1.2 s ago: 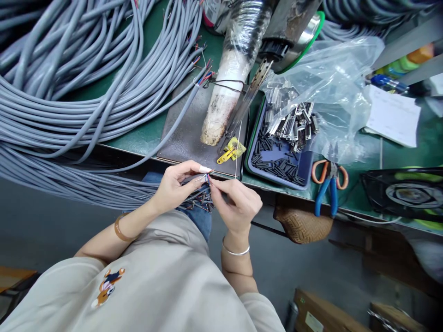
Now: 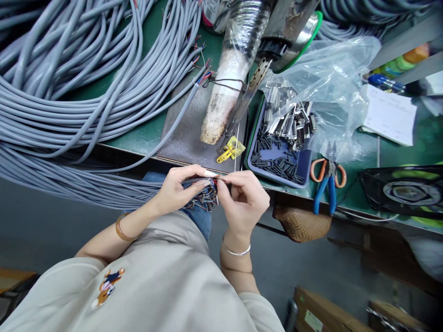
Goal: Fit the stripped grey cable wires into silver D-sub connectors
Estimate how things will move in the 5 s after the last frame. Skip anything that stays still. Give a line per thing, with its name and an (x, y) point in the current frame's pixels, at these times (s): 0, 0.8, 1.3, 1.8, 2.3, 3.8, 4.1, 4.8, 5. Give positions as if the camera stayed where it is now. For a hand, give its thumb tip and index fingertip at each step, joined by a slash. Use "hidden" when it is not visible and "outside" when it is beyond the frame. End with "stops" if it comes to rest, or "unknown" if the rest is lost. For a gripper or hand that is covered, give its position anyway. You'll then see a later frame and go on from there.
grey cable with stripped coloured wires: (198, 180) (196, 179) (198, 177) (196, 172) (197, 176) (189, 174) (171, 179) (194, 176) (195, 167)
silver D-sub connector: hidden hidden hidden hidden hidden hidden hidden (303, 154) (281, 166)
left hand: (211, 184)/(215, 179) (213, 178)/(213, 174) (220, 183)/(213, 179) (213, 173)/(204, 172) (221, 183)/(211, 179) (202, 179)/(192, 176) (176, 183)/(169, 179) (214, 187)/(202, 180) (215, 172)/(201, 169)
right hand: (218, 179)/(217, 180) (218, 178)/(215, 178) (218, 178)/(216, 182) (210, 184)/(208, 189) (218, 178)/(215, 178) (295, 146)/(298, 150) (293, 146)/(299, 150) (314, 148)/(321, 159) (304, 154)/(306, 165)

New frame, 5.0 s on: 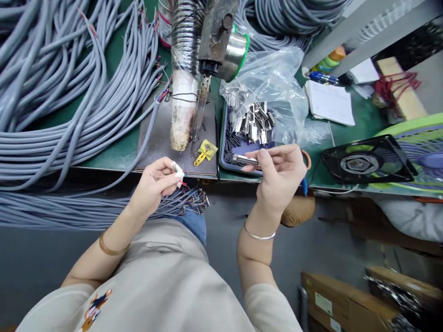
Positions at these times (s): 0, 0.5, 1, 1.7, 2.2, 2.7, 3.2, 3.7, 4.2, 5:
silver D-sub connector: (246, 161) (202, 178) (195, 174) (196, 163) (198, 161) (199, 161) (198, 161) (197, 160) (195, 162) (193, 168)
left hand: (188, 176)/(177, 176) (189, 173)/(176, 174) (188, 171)/(178, 173) (192, 166)/(182, 171) (193, 162)/(181, 168) (194, 161)/(181, 167) (194, 161)/(181, 168) (193, 162)/(180, 167) (193, 166)/(184, 170) (185, 171)/(177, 172)
right hand: (259, 148)/(265, 157) (213, 178)/(218, 180) (198, 187)/(188, 187) (200, 173)/(200, 175) (200, 171)/(201, 174) (200, 171)/(201, 174) (199, 171)/(200, 174) (200, 169)/(199, 171) (197, 173)/(197, 174) (198, 174)/(201, 175)

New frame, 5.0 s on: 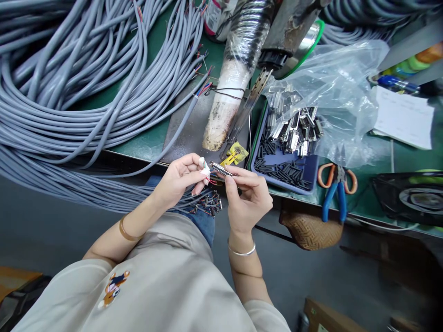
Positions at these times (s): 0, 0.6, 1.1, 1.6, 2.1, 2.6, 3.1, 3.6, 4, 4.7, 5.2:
silver D-sub connector: (221, 171) (223, 161) (223, 162) (219, 172) (222, 175) (222, 169) (225, 161) (227, 159) (224, 164) (225, 183) (225, 173)
thin silver solder wire: (250, 131) hidden hidden (252, 131) (258, 136) (252, 131) hidden hidden hidden (250, 133) (252, 133)
left hand: (215, 173)/(203, 172) (220, 164)/(210, 166) (218, 166)/(211, 169) (220, 171)/(207, 170) (213, 173)/(201, 173) (220, 177)/(206, 175) (216, 163)/(211, 167) (216, 163)/(213, 167) (218, 169)/(210, 170) (209, 185)/(212, 175) (213, 184)/(210, 178)
right hand: (225, 178)/(229, 179) (223, 172)/(225, 175) (221, 172)/(222, 176) (225, 174)/(227, 177) (237, 183)/(245, 183) (226, 179)/(228, 182) (225, 172)/(226, 174) (225, 170)/(227, 171) (223, 177)/(227, 182) (234, 174)/(240, 179) (231, 181)/(236, 186)

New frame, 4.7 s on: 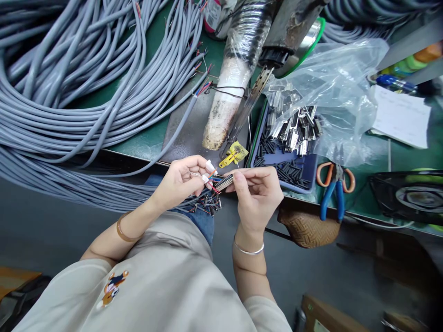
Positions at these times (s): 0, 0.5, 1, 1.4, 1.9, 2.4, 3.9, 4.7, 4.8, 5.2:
grey cable with stripped coloured wires: (198, 176) (195, 179) (195, 182) (195, 180) (197, 179) (196, 176) (202, 166) stops
silver D-sub connector: (225, 183) (225, 173) (231, 180) (230, 179) (228, 178) (219, 173) (225, 157) (222, 159) stops
thin silver solder wire: (250, 132) (252, 132) (268, 143) (265, 146) (254, 134) (250, 134) hidden hidden hidden hidden
left hand: (209, 185)/(212, 174) (213, 184)/(210, 178) (215, 184)/(213, 181) (216, 183)/(209, 183) (216, 183)/(208, 180) (216, 180)/(205, 176) (218, 161)/(211, 164) stops
right hand: (234, 173)/(240, 178) (231, 181)/(235, 185) (273, 200)/(286, 200) (263, 198)/(283, 193) (228, 188)/(233, 193) (226, 183)/(228, 186) (226, 170)/(228, 173) stops

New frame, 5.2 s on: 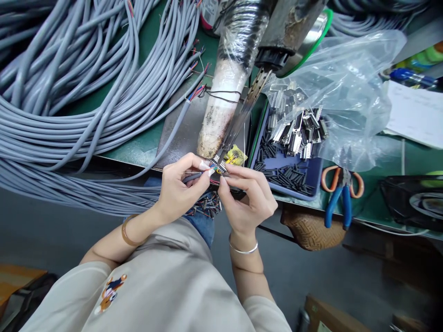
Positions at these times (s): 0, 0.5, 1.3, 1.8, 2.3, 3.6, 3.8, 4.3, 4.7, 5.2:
silver D-sub connector: (218, 167) (217, 166) (216, 168) (217, 177) (214, 175) (218, 166) (218, 167) (217, 165) (215, 166) (221, 182)
left hand: (214, 171)/(207, 175) (213, 171)/(205, 175) (209, 181)/(208, 175) (196, 192)/(199, 187) (210, 185)/(198, 182) (213, 172)/(206, 176) (212, 174)/(209, 178) (210, 172)/(208, 176) (208, 174)/(207, 178) (221, 187)/(209, 186)
right hand: (221, 178)/(222, 182) (222, 177)/(223, 182) (225, 178)/(226, 184) (241, 195)/(246, 196) (221, 185)/(222, 192) (221, 177)/(224, 184) (222, 176)/(223, 183) (220, 173)/(221, 178) (217, 177)/(219, 183) (219, 187)/(222, 191)

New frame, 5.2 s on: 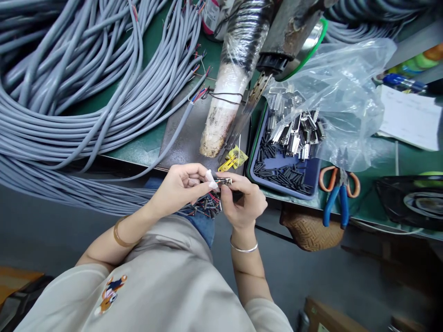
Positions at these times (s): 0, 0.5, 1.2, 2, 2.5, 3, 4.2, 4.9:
grey cable with stripped coloured wires: (197, 181) (194, 196) (194, 191) (193, 185) (189, 179) (194, 175) stops
silver D-sub connector: (223, 181) (227, 190) (216, 178) (215, 186) (210, 173) (216, 168) (221, 165) (221, 166)
thin silver solder wire: hidden hidden hidden hidden (255, 150) (245, 167) (240, 174) (234, 172)
left hand: (223, 185)/(211, 184) (212, 197)/(217, 202) (207, 193)/(211, 189) (214, 190)/(205, 186) (214, 185)/(198, 183) (216, 177)/(200, 176) (219, 173)/(206, 174) (214, 171)/(206, 173)
right hand: (220, 186)/(224, 190) (227, 180)/(232, 188) (218, 188)/(217, 190) (218, 187)/(218, 179) (262, 195)/(266, 188) (233, 184)/(235, 180) (237, 179)/(238, 178) (224, 176)/(227, 179)

